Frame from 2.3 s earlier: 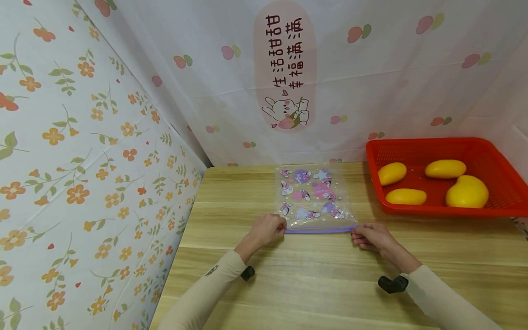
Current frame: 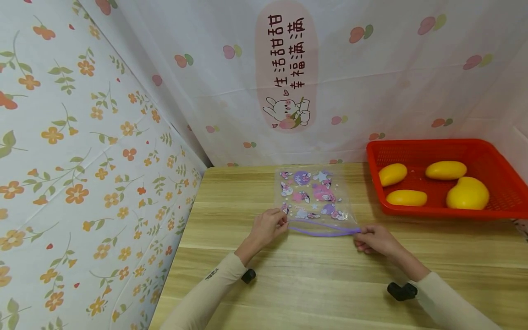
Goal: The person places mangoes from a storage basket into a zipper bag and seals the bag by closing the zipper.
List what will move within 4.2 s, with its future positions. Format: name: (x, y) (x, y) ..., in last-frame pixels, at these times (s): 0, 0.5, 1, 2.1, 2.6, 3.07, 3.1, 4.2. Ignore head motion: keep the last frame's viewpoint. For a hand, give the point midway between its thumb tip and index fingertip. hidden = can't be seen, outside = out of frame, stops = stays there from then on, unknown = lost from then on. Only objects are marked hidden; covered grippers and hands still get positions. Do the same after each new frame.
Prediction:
right hand: (359, 240) (365, 240) (366, 239) (407, 204) (416, 198) (418, 195) (418, 195) (416, 191)

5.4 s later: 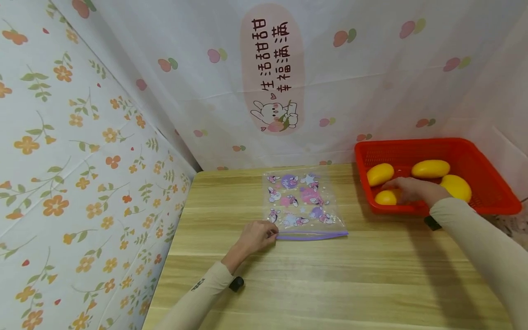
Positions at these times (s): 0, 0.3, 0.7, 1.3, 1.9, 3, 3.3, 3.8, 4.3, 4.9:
oblong yellow mango: (393, 197) (392, 197) (393, 195) (396, 189) (397, 186) (380, 186) (376, 187) (368, 192) (359, 204) (345, 219)
right hand: (394, 199) (396, 199) (398, 196) (400, 190) (399, 186) (382, 185) (378, 185) (371, 190) (360, 202) (345, 218)

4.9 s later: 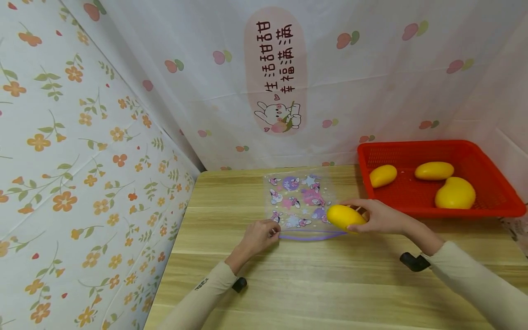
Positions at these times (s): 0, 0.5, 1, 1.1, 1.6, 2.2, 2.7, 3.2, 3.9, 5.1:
oblong yellow mango: (347, 219) (338, 233) (333, 242) (332, 244) (327, 247) (325, 248) (322, 248) (320, 247) (316, 247) (311, 238)
right hand: (348, 218) (338, 231) (333, 239) (332, 241) (326, 244) (324, 244) (323, 245) stops

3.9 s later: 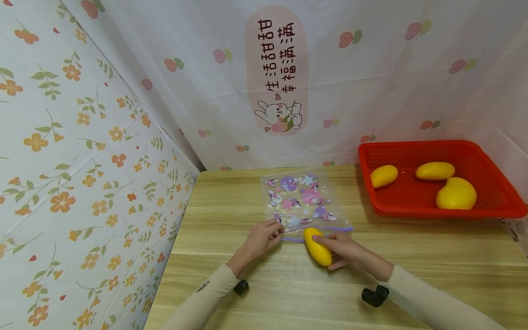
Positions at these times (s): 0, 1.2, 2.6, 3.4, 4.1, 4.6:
oblong yellow mango: (318, 247) (312, 238) (305, 228) (302, 221) stops
right hand: (321, 244) (320, 246) (318, 240) (313, 233) (318, 240) (336, 250)

